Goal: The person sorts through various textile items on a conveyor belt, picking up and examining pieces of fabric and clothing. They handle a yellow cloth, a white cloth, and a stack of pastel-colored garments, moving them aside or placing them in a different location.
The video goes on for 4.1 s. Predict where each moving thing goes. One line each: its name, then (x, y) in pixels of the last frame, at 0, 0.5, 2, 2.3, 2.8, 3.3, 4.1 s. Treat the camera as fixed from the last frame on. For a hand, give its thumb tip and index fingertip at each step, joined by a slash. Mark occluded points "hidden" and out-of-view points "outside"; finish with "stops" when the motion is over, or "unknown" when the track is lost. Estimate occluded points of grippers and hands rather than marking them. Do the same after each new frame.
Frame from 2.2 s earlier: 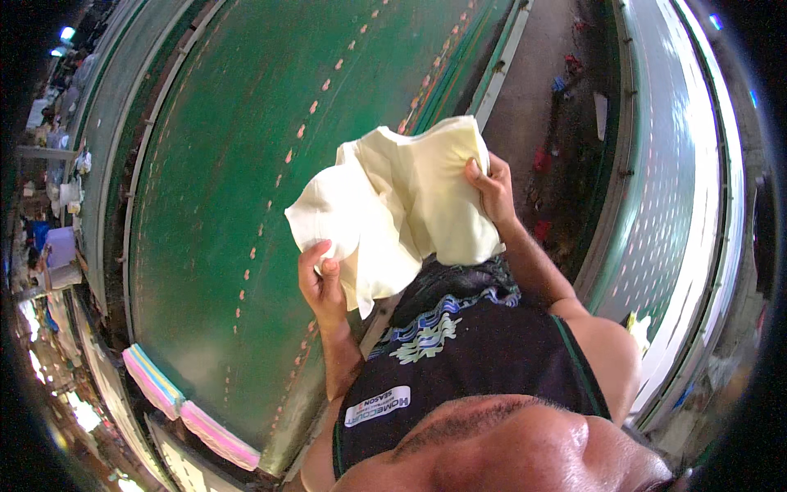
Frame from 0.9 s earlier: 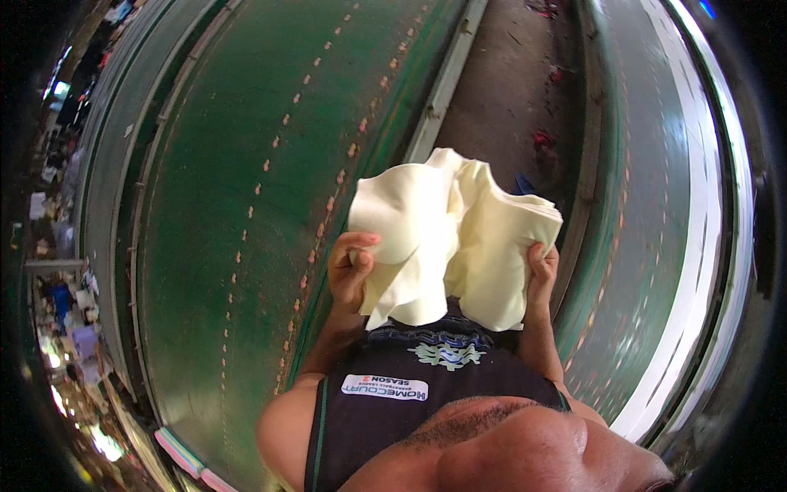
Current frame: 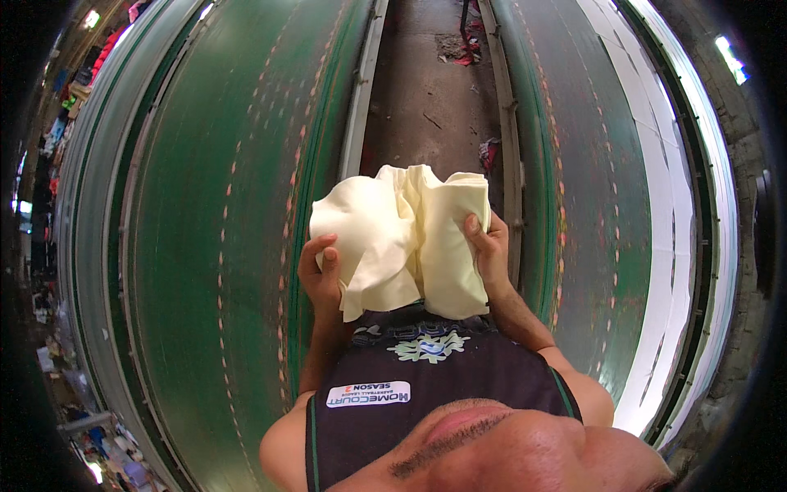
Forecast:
stack of pale yellow fabric pieces: (406, 241) (415, 16) outside outside outside outside outside
left hand: (334, 249)/(333, 238) (385, 32)/(373, 26) outside outside outside outside outside
right hand: (467, 214)/(455, 201) (454, 12)/(451, 11) outside outside outside outside outside

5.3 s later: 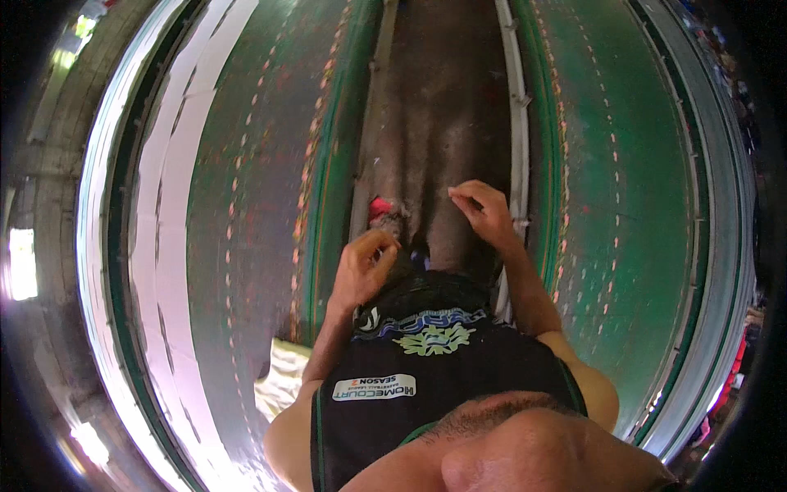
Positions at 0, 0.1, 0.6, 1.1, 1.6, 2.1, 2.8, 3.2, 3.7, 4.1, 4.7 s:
left hand: (384, 248)/(384, 248) (426, 203)/(423, 203) outside outside outside outside outside outside outside outside outside
right hand: (449, 202)/(447, 195) (475, 170)/(473, 164) (492, 31)/(480, 16) outside outside outside outside outside outside outside outside

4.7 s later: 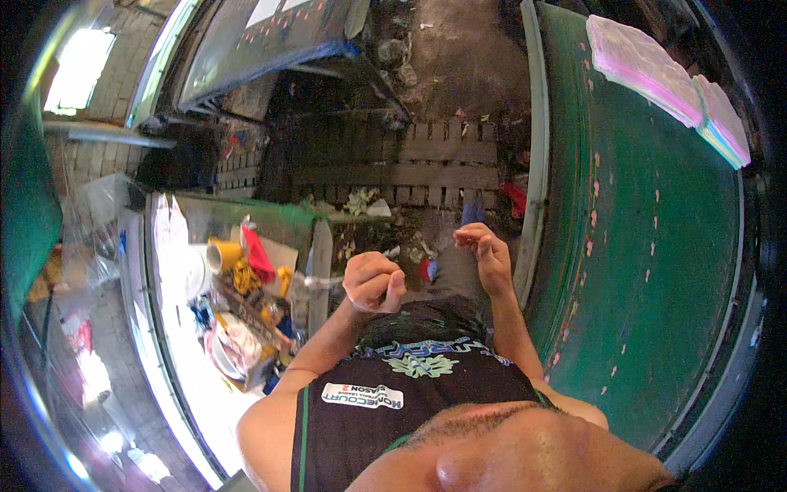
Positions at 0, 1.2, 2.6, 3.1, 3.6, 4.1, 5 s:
left hand: (399, 269)/(394, 282) outside unknown
right hand: (485, 237)/(458, 235) outside unknown

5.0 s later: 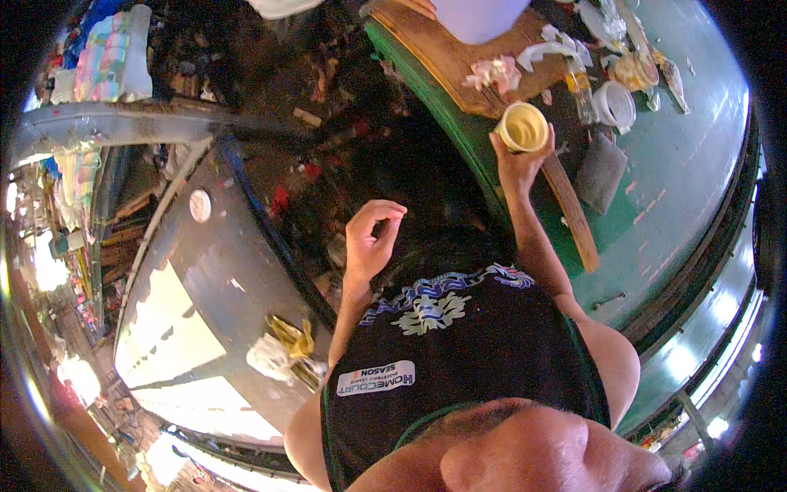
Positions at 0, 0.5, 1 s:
yellow plastic cup: (521, 129) (431, 83) (365, 4)
left hand: (398, 215)/(398, 214) (313, 118)/(315, 113) (291, 24)/(293, 21)
right hand: (491, 136)/(551, 126) (402, 99)/(459, 69) (345, 26)/outside

